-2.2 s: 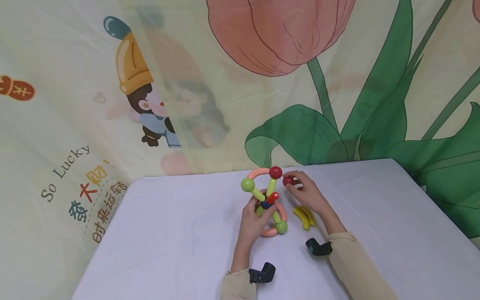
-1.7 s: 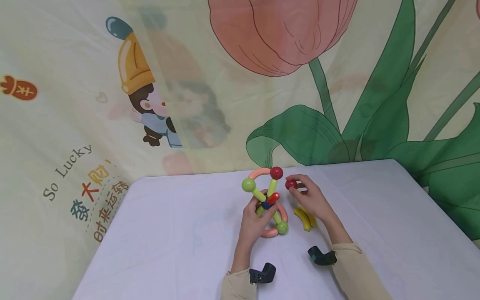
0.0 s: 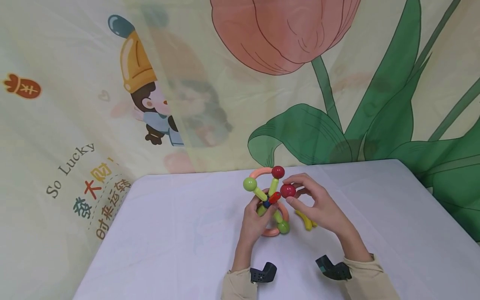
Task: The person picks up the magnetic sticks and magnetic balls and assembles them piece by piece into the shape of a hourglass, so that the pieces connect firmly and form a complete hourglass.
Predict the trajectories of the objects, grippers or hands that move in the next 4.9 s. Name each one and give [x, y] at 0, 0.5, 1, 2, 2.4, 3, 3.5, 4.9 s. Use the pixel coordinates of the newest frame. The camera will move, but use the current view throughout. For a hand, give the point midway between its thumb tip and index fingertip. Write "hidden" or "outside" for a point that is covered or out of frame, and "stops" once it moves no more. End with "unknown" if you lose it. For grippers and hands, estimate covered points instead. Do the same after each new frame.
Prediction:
yellow curved magnetic stick: [313, 221] [313, 221] [313, 221] [313, 221] [313, 221] [313, 221] [310, 214] [301, 187]
right hand: [284, 194] [279, 196] [281, 196] [293, 194] [295, 199] [302, 207] [304, 212] [300, 184]

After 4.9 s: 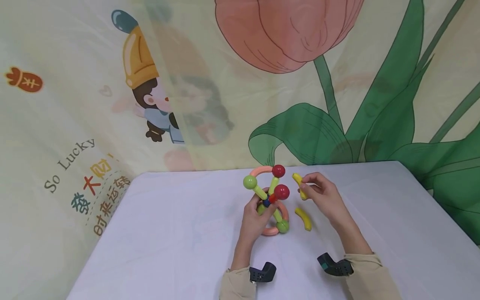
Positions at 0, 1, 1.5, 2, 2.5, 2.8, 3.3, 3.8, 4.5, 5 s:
yellow curved magnetic stick: [301, 185] [294, 185] [294, 183] [292, 181] [291, 180] [291, 179] [289, 179] [289, 179] [286, 176] [285, 173]
right hand: [300, 183] [294, 184] [294, 182] [293, 180] [292, 179] [291, 178] [290, 178] [294, 178] [299, 203] [301, 214]

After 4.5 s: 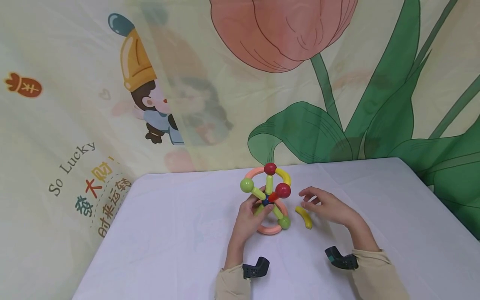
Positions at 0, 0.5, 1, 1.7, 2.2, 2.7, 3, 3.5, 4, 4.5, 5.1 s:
red magnetic ball: [283, 190] [285, 187] [286, 185] [286, 183] [286, 183] [286, 182] [285, 182] [285, 182] [287, 180] hidden hidden
yellow curved magnetic stick: [305, 216] [305, 216] [306, 215] [301, 209] [296, 207] [289, 202] [285, 203] [282, 202] [278, 200] stops
right hand: [299, 202] [301, 213] [301, 214] [295, 209] [293, 210] [286, 207] [283, 208] [280, 208] [276, 205] stops

